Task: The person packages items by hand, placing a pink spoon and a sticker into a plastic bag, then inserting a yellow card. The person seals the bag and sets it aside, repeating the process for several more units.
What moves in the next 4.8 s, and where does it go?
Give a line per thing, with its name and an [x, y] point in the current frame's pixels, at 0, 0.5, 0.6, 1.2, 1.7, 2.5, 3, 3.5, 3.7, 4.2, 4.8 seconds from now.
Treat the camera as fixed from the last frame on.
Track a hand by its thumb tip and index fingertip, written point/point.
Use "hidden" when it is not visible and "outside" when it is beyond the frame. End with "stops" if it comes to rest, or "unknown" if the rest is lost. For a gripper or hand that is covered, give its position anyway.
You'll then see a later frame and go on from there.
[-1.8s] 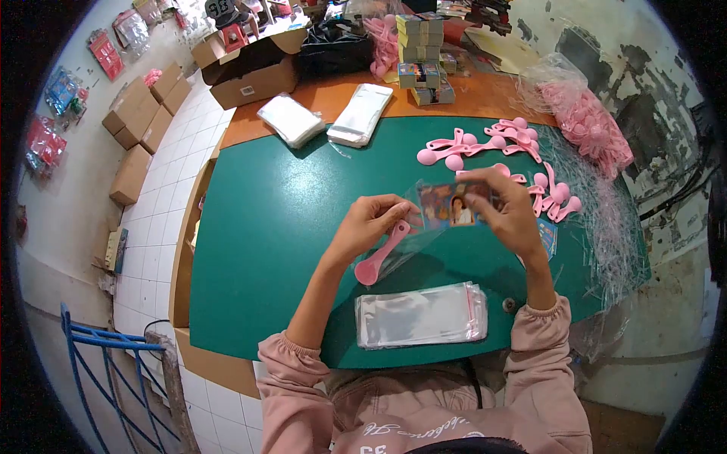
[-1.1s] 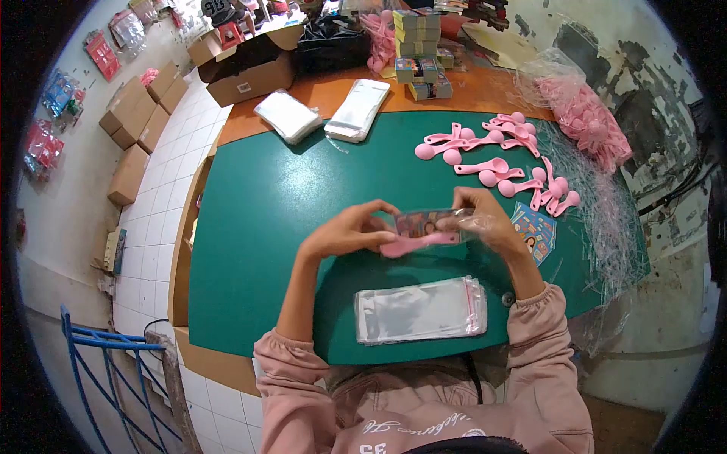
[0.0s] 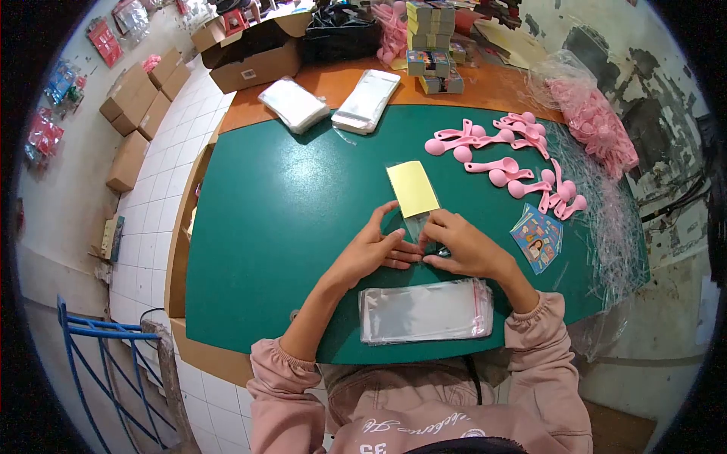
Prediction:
pink plastic spoon: hidden hidden hidden [424, 215] [424, 217] [422, 220] [428, 220] [429, 222] [428, 222] [334, 210] hidden
picture card with yellow back: [413, 188] [411, 188] [411, 189] [408, 189] [407, 189] [409, 190] [413, 190] [413, 192] [412, 192] [315, 181] hidden
clear plastic bag: [417, 208] [414, 206] [414, 207] [412, 205] [410, 206] [411, 206] [414, 197] [414, 198] [413, 198] [316, 186] hidden
pink plastic spoon: [445, 144] [445, 144] [445, 144] [445, 144] [445, 144] [445, 144] [445, 144] [445, 144] [445, 144] [445, 144] [438, 177]
pink plastic spoon: [463, 145] [463, 145] [463, 145] [463, 145] [463, 145] [463, 145] [463, 145] [463, 145] [463, 145] [463, 145] [482, 163]
left hand: [404, 229]/[398, 206] [402, 227]/[393, 201] [401, 228]/[394, 203] [397, 226]/[395, 212] [405, 241]/[392, 211] [405, 236]/[412, 228] [405, 239]/[405, 223] [402, 224]/[394, 217] [400, 225]/[393, 217] [305, 214]/[294, 185] [291, 205]/[297, 196]
right hand: [430, 260]/[428, 245] [422, 254]/[424, 241] [423, 258]/[425, 243] [414, 256]/[416, 247] [412, 258]/[413, 252] [504, 215]/[509, 170] [434, 229]/[435, 223] [435, 217]/[442, 216] [434, 218]/[437, 215] [450, 178]/[441, 161] [453, 181]/[454, 176]

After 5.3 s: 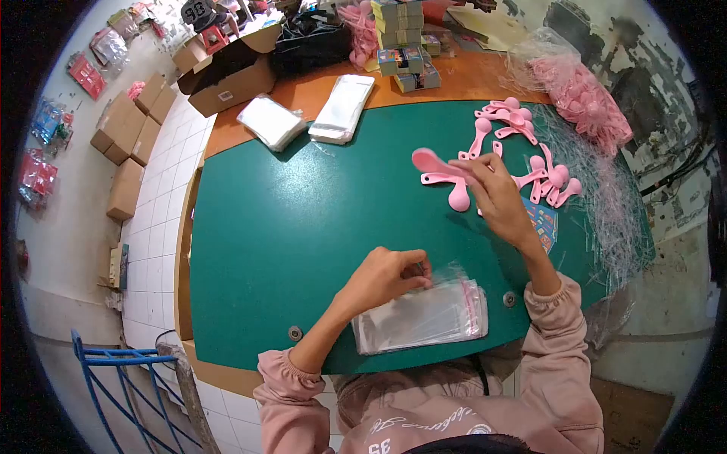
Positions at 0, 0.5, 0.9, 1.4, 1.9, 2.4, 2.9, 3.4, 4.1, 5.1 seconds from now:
pink plastic spoon: [441, 166] [440, 213] [433, 216] [422, 235] [343, 228] [358, 251] [376, 255] [375, 258] [374, 259] [403, 274]
picture card with yellow back: [543, 227] [543, 227] [543, 227] [543, 227] [529, 232] [536, 201] [442, 206] [443, 212] [455, 200] [425, 254]
clear plastic bag: [420, 302] [404, 260] [401, 260] [409, 240] [343, 217] [370, 227] [386, 243] [388, 244] [394, 238] [417, 261]
left hand: [425, 285]/[423, 276] [404, 238]/[404, 226] [404, 237]/[405, 222] [404, 232]/[414, 230] [321, 191]/[350, 188] [363, 211]/[384, 214] [393, 214]/[406, 219] [394, 216]/[404, 224] [395, 216]/[405, 222] [418, 248]/[423, 222]
right hand: [467, 176]/[461, 162] [464, 196]/[467, 184] [456, 201]/[454, 187] [439, 217]/[447, 200] [525, 237]/[537, 208] [553, 211]/[554, 192] [468, 192]/[467, 172] [464, 201]/[461, 185] [478, 189]/[479, 177] [437, 248]/[442, 235]

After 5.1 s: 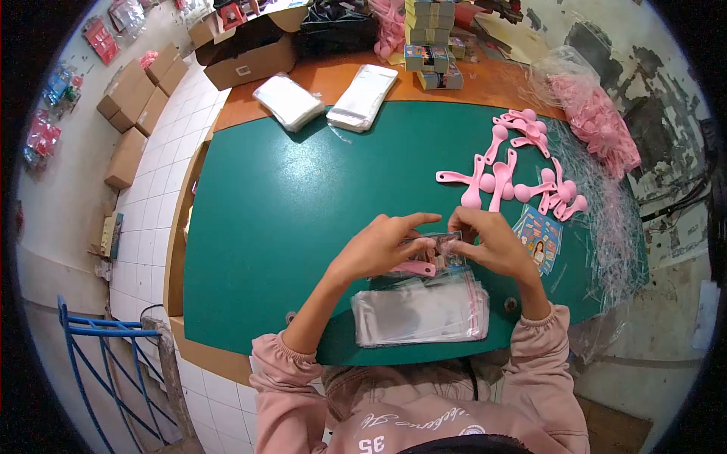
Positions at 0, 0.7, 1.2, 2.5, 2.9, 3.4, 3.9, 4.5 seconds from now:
pink plastic spoon: [413, 268] [424, 243] [425, 251] [418, 235] [422, 224] [411, 230] [412, 235] [413, 241]
picture card with yellow back: [437, 251] [422, 231] [396, 214] [415, 194] [423, 184] [412, 195] [411, 198] [408, 205]
clear plastic bag: [429, 257] [433, 234] [407, 232] [412, 215] [418, 211] [410, 218] stops
left hand: [431, 244]/[438, 218] [394, 248]/[403, 214] [384, 205]/[386, 177] [407, 265]/[398, 222] [407, 274]/[397, 224] [392, 251]/[405, 245] [378, 253]/[374, 229] [394, 260]/[408, 247]
right hand: [450, 246]/[455, 234] [452, 227]/[454, 222] [419, 225]/[410, 203] [437, 202]/[430, 184] [446, 194]/[438, 178] [439, 210]/[446, 183] [402, 274]/[400, 259] [537, 246]/[534, 244]

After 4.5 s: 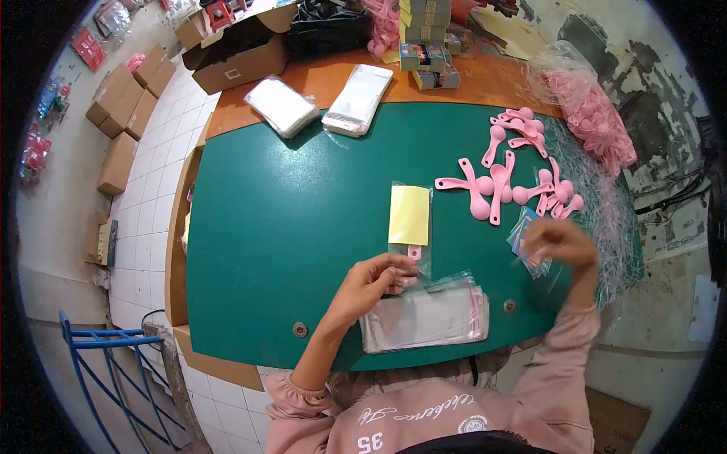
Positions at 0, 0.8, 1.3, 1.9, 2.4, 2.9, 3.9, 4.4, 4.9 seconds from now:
pink plastic spoon: [415, 250] [427, 249] [426, 249] [424, 247] [319, 228] hidden hidden hidden hidden
picture card with yellow back: [409, 216] [413, 215] [414, 215] [413, 213] [299, 198] hidden hidden hidden hidden
clear plastic bag: [410, 230] [414, 223] [414, 221] [414, 219] [302, 205] hidden hidden hidden hidden
pink plastic spoon: [475, 193] [475, 193] [475, 193] [475, 193] [472, 174] [492, 194] [461, 261] [418, 306] [395, 302]
picture card with yellow back: [532, 244] [532, 244] [532, 244] [532, 244] [532, 244] [532, 244] [532, 244] [532, 244] [549, 249]
clear plastic bag: hidden hidden hidden hidden [427, 308] [427, 308] [414, 289] [424, 289] [415, 275]
left hand: [396, 270]/[410, 256] [407, 270]/[403, 258] [405, 255]/[397, 248] [403, 258]/[400, 226] [297, 240]/[293, 214] [406, 275]/[404, 257] [420, 274]/[418, 259] [429, 270]/[441, 283] [411, 256]/[428, 261]
right hand: [536, 255]/[533, 252] [439, 264]/[441, 252] [440, 244]/[446, 241] [440, 244]/[437, 229] [466, 204]/[470, 184] [503, 181]/[504, 154] [488, 251]/[493, 233] [457, 299]/[448, 271] [549, 249]/[557, 236]

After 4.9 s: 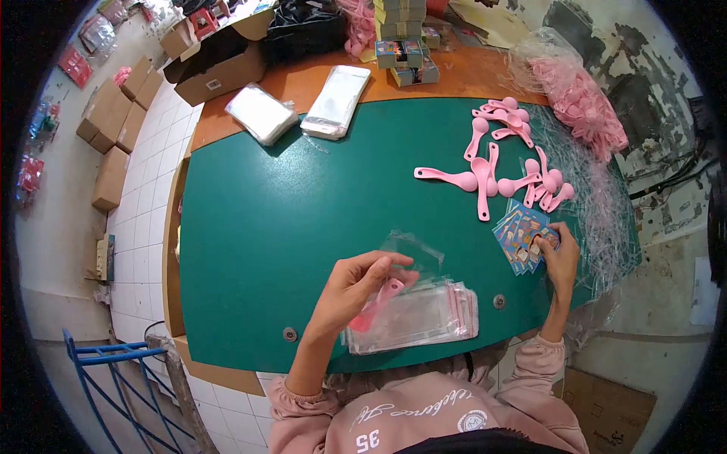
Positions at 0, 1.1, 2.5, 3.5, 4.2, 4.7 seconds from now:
pink plastic spoon: [376, 304] [411, 316] [401, 214] [404, 213] [397, 223] [393, 229]
picture card with yellow back: [538, 241] [434, 292] [385, 183] [386, 184] [387, 199] [377, 197]
clear plastic bag: [392, 278] [418, 304] [384, 206] [386, 206] [384, 214] [377, 214]
left hand: [389, 259]/[408, 261] [426, 289]/[431, 261] [367, 254]/[359, 227] [350, 238]/[353, 225] [377, 249]/[378, 232] [370, 251]/[372, 231]
right hand: [539, 242]/[547, 227] [445, 290]/[436, 273] [402, 270]/[395, 247] [390, 260]/[391, 249] [386, 272]/[386, 264] [416, 280]/[415, 269]

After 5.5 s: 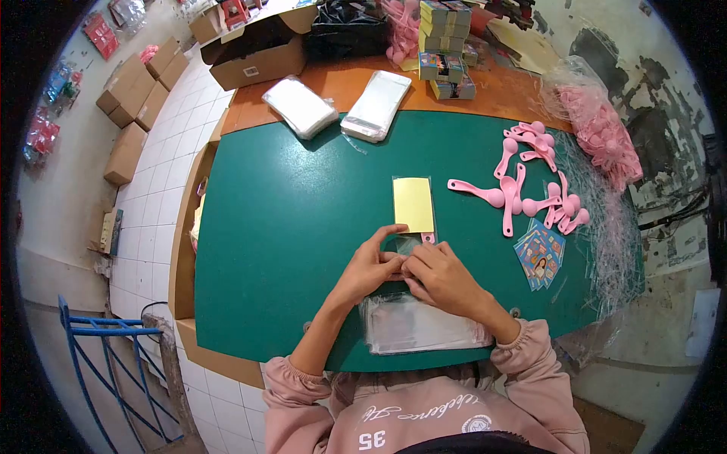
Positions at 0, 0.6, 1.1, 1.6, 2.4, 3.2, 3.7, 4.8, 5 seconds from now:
pink plastic spoon: [508, 202] [508, 202] [508, 202] [508, 202] [508, 202] [507, 205] [502, 256] [444, 294] [414, 304]
clear plastic bag: hidden hidden hidden hidden [435, 317] [435, 317] [434, 295] [448, 291] [436, 284]
left hand: [405, 260]/[405, 230] [407, 250]/[418, 243] [413, 249]/[413, 239] [413, 242]/[405, 234] [408, 244]/[408, 218] [437, 290]/[434, 276] [442, 277]/[438, 264] [450, 275]/[457, 288] [443, 258]/[458, 270]
right hand: [410, 281]/[408, 269] [526, 206]/[534, 174] [444, 242]/[448, 237] [442, 230]/[449, 232] [440, 236]/[436, 216] [522, 220]/[523, 207] [528, 248]/[536, 235] [494, 292]/[485, 262] [508, 291]/[497, 266]

